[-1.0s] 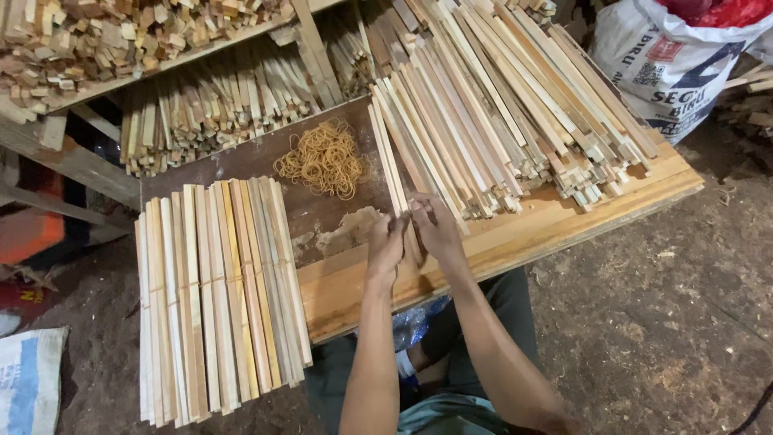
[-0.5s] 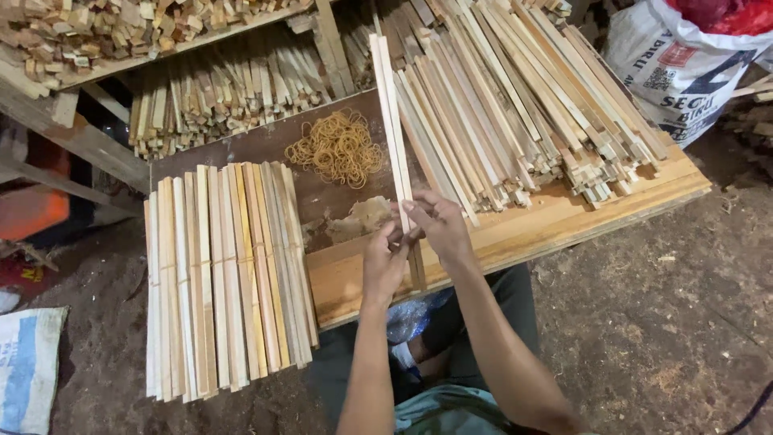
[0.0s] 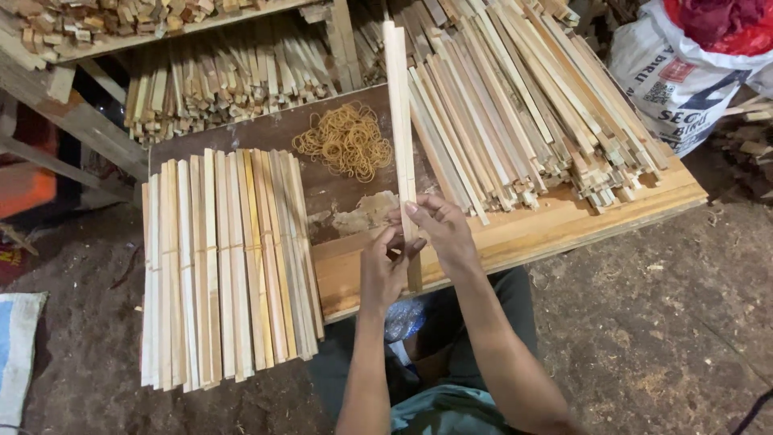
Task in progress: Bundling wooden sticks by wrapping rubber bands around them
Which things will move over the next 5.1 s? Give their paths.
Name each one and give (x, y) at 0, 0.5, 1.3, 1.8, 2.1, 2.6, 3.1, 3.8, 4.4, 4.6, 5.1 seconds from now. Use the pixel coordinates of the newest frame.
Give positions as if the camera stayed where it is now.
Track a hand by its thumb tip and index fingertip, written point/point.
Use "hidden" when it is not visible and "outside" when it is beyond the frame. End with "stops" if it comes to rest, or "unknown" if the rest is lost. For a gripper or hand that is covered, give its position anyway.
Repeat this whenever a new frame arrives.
small bundle of pale wooden sticks: (406, 176) (360, 189) (332, 202) (337, 203) (328, 205) (355, 195) (363, 196) (408, 224) (400, 223) (403, 219) (422, 227)
tan rubber band: hidden hidden hidden hidden (373, 171) (381, 219) (392, 239) (465, 117) (430, 161) (435, 137) (479, 148)
left hand: (425, 243)/(419, 237) (381, 233)/(398, 242) (347, 232)/(360, 228) (352, 236)/(365, 233) (345, 235)/(356, 231) (372, 223)/(374, 233) (385, 244)/(384, 249) (410, 261)/(399, 262) (402, 263)/(390, 254) (412, 255)/(402, 260) (415, 260)/(401, 270)
right hand: (403, 204)/(399, 200) (370, 220)/(368, 218) (367, 171)/(373, 175) (370, 174)/(374, 181) (370, 165)/(370, 168) (380, 214)/(381, 213) (401, 239)/(403, 249) (450, 126)/(466, 100) (455, 160)/(469, 195) (514, 139)/(502, 118) (491, 121)/(496, 107)

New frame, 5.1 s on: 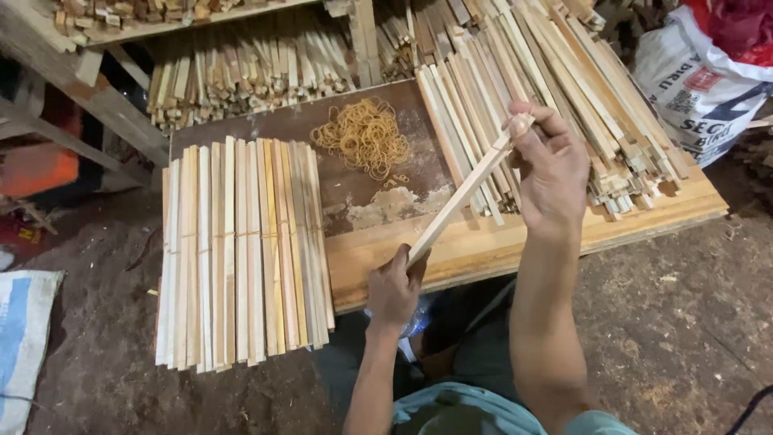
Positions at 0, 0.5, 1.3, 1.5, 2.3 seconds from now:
small bundle of pale wooden sticks: (440, 224) (434, 215) (403, 194) (413, 196) (366, 212)
tan rubber band: (502, 147) (478, 135) (404, 217) (409, 214) (367, 203)
left hand: (431, 257)/(415, 266) (433, 257)/(421, 258) (419, 243)/(409, 239) (410, 243)/(412, 254) (370, 257)/(382, 267)
right hand: (516, 121)/(521, 107) (478, 137)/(495, 123) (411, 224)/(412, 230) (416, 212)/(418, 217) (365, 207)/(378, 169)

